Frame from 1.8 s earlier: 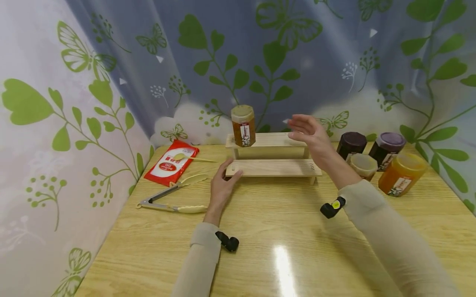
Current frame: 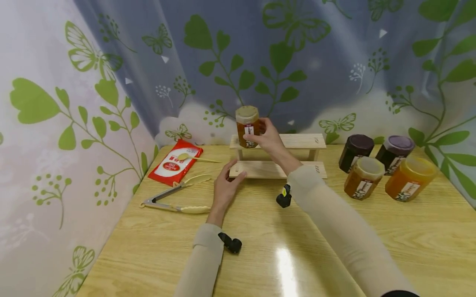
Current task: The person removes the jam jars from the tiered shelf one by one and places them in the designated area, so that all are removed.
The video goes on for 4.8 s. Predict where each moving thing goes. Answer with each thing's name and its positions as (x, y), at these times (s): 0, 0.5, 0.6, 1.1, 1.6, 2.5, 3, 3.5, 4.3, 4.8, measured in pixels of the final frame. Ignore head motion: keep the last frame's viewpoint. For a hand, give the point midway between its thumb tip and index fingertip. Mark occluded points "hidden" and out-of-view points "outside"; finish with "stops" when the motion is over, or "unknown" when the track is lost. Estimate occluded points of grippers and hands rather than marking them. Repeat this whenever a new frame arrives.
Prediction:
amber jam jar with pale lid: (248, 126) (248, 127) (248, 127) (259, 131) (273, 138) (302, 161) (329, 177) (352, 194) (386, 205) (396, 203)
right hand: (250, 128) (248, 128) (248, 128) (258, 132) (271, 140) (301, 158) (326, 171) (349, 184) (380, 198) (389, 197)

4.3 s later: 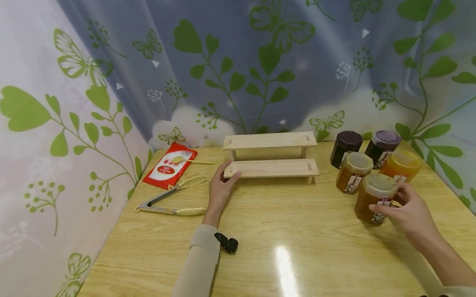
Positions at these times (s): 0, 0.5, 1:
amber jam jar with pale lid: (376, 198) (384, 196) (386, 196)
right hand: (369, 192) (378, 190) (382, 192)

